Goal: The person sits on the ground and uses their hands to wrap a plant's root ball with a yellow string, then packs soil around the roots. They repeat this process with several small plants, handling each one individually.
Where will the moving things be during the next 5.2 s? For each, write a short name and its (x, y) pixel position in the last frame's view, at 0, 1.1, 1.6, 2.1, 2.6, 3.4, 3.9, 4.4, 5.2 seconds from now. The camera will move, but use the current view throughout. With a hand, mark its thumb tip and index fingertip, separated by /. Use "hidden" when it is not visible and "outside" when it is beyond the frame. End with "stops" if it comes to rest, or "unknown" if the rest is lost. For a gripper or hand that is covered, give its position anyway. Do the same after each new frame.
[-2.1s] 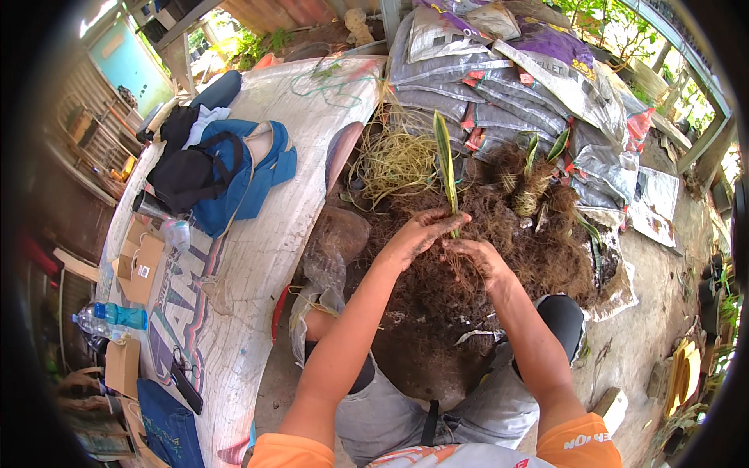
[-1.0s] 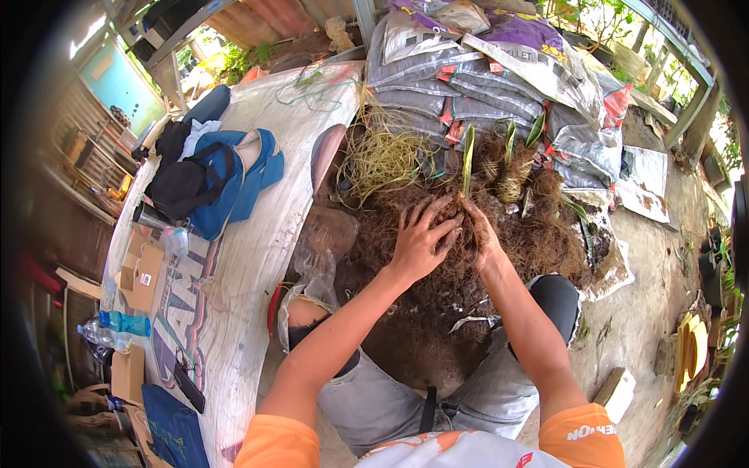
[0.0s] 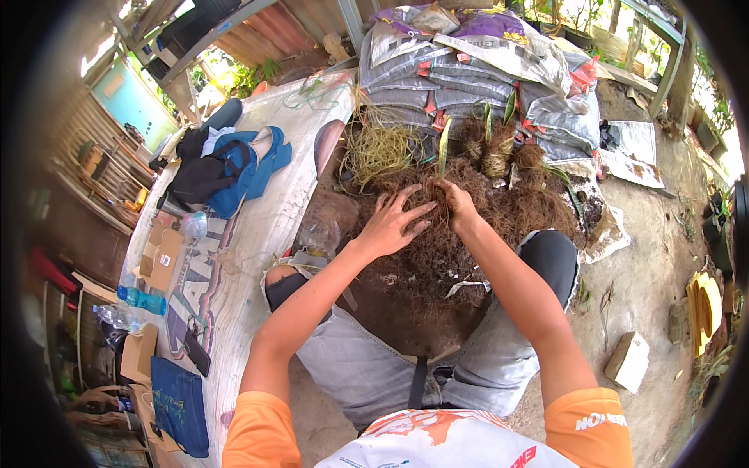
snake plant cutting with brown fibrous root ball: (440, 191) (462, 166) (463, 173) (469, 170) (468, 186) (452, 197) (448, 187) (447, 180) (444, 161)
left hand: (426, 225)/(434, 204) (398, 196)/(394, 188) (450, 191)/(453, 173) (448, 151)/(444, 160) (434, 139)/(436, 145) (436, 178)/(441, 194) (440, 168)/(450, 189) (440, 167)/(441, 193) (438, 156)/(443, 164)
right hand: (440, 179)/(430, 181) (459, 157)/(450, 157) (463, 157)/(453, 161) (468, 162)/(458, 169) (467, 179)/(458, 184) (448, 189)/(446, 196) (443, 180)/(456, 184) (446, 168)/(451, 178) (444, 149)/(452, 161)

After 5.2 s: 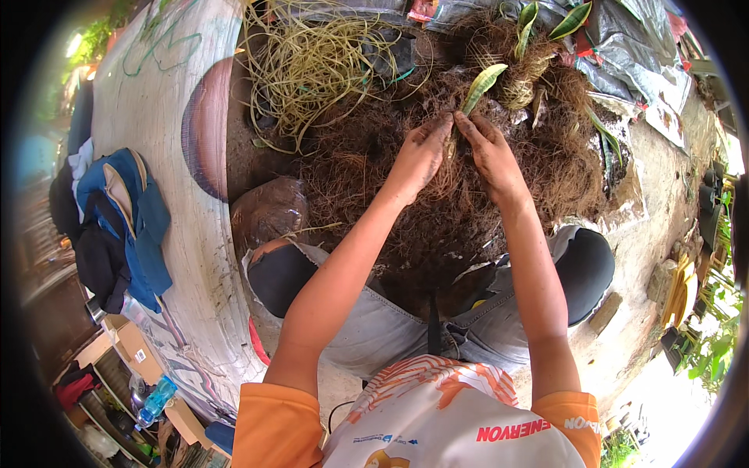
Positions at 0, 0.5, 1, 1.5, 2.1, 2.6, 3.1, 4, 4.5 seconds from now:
snake plant cutting with brown fibrous root ball: (458, 126) (465, 136) (448, 120) (365, 78) (413, 108) (432, 121) (426, 120) (427, 118) (453, 139)
left hand: (452, 127)/(453, 127) (464, 139)/(455, 123) (453, 119)/(450, 108) (349, 59)/(363, 58) (405, 96)/(412, 93) (438, 116)/(428, 106) (432, 116)/(429, 104) (428, 114)/(426, 102) (450, 129)/(451, 119)
right hand: (465, 115)/(465, 112) (482, 117)/(467, 104) (459, 139)/(457, 117) (453, 170)/(473, 154) (457, 192)/(465, 167) (489, 170)/(488, 150) (463, 186)/(478, 158) (468, 194)/(474, 168) (484, 167)/(497, 143)

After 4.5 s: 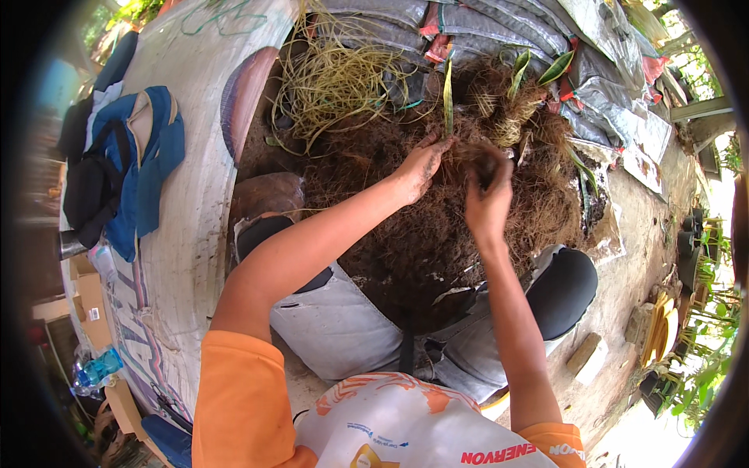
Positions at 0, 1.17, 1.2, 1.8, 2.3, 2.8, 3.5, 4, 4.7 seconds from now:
snake plant cutting with brown fibrous root ball: (451, 150) (468, 175) (468, 175) (468, 184) (468, 186) (467, 190) (471, 188) (462, 186) (484, 175)
left hand: (450, 138)/(451, 137) (465, 176)/(453, 152) (466, 177)/(454, 151) (476, 188)/(473, 160) (468, 197)/(480, 186) (464, 197)/(479, 176) (479, 194)/(483, 176) (463, 208)/(484, 195) (474, 161)/(466, 145)
right hand: (475, 168)/(488, 150) (477, 170)/(466, 163) (476, 170)/(465, 163) (468, 178)/(455, 170) (474, 177)/(463, 174) (469, 181)/(459, 176) (479, 175)/(462, 167) (473, 180)/(461, 177) (497, 169)/(480, 162)

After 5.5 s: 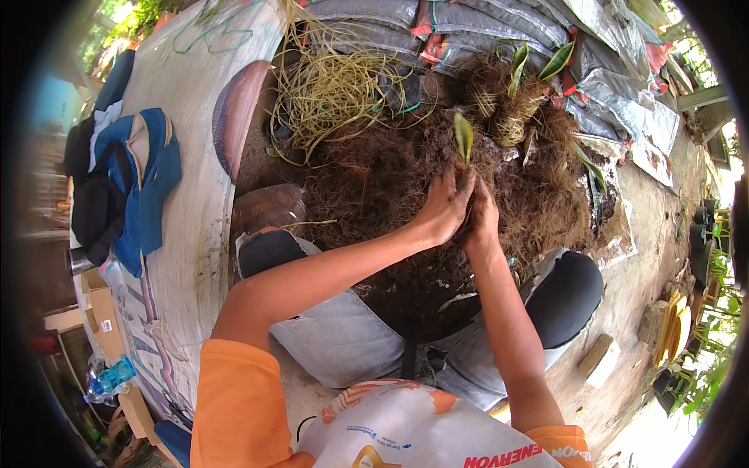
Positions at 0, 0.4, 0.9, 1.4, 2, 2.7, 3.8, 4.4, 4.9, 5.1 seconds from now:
snake plant cutting with brown fibrous root ball: (465, 179) (463, 179) (462, 194) (465, 196) (458, 198) (472, 193) (460, 181) (453, 181) (455, 180) (444, 185)
left hand: (471, 174)/(461, 166) (484, 214)/(491, 177) (470, 223)/(486, 200) (478, 222)/(485, 196) (471, 213)/(476, 202) (485, 213)/(480, 178) (459, 172)/(451, 169) (470, 206)/(492, 187) (462, 172)/(452, 168) (450, 174)/(451, 175)
right hand: (476, 175)/(462, 165) (487, 181)/(472, 167) (480, 176)/(468, 167) (485, 181)/(467, 175) (476, 189)/(465, 187) (490, 177)/(473, 172) (476, 173)/(467, 170) (475, 189)/(460, 177) (475, 180)/(470, 164) (467, 182)/(467, 170)

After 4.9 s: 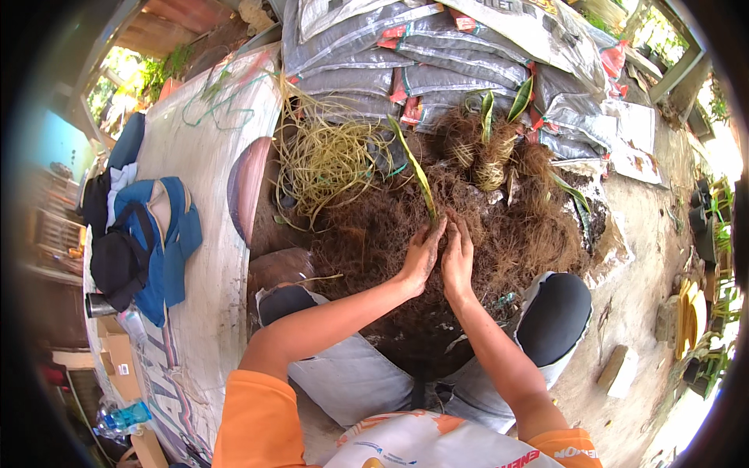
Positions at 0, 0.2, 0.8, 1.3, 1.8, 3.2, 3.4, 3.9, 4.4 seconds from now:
snake plant cutting with brown fibrous root ball: (440, 229) (432, 235) (398, 190) (412, 190) (415, 193) (435, 216) (434, 216) (434, 211) (430, 223)
left hand: (444, 221)/(437, 219) (435, 225)/(437, 225) (394, 173)/(403, 174) (407, 175)/(417, 176) (412, 179)/(421, 179) (430, 210)/(442, 212) (426, 204)/(427, 214) (462, 235)/(452, 199) (450, 236)/(458, 208)
right hand: (456, 226)/(452, 212) (450, 229)/(452, 218) (410, 270)/(443, 250) (420, 289)/(433, 264) (448, 255)/(448, 244) (449, 216)/(450, 210) (455, 217)/(447, 213) (464, 219)/(449, 208) (458, 225)/(441, 214)

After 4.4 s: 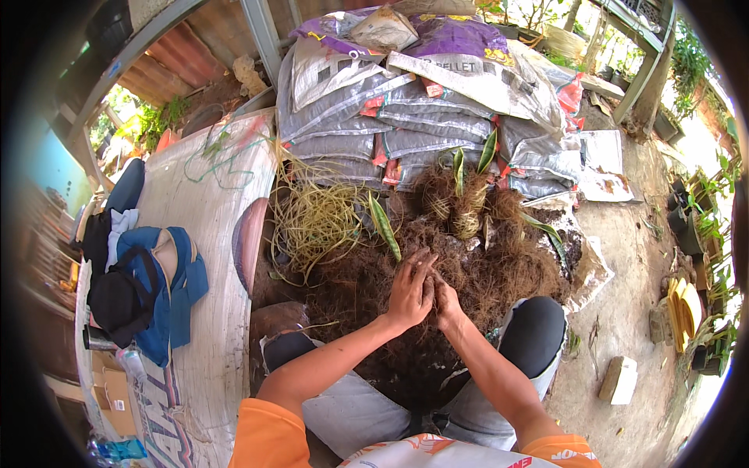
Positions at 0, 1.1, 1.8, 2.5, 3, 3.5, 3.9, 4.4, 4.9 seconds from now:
snake plant cutting with brown fibrous root ball: (412, 271) (416, 275) (422, 274) (417, 264) (424, 263) (427, 269) (424, 270) (424, 275) (431, 267)
left hand: (430, 280)/(434, 255) (430, 286)/(442, 264) (446, 284)/(438, 251) (415, 261)/(421, 259) (436, 262)/(422, 240) (441, 283)/(453, 263) (440, 287)/(452, 263) (442, 289)/(447, 262) (425, 257)/(432, 261)

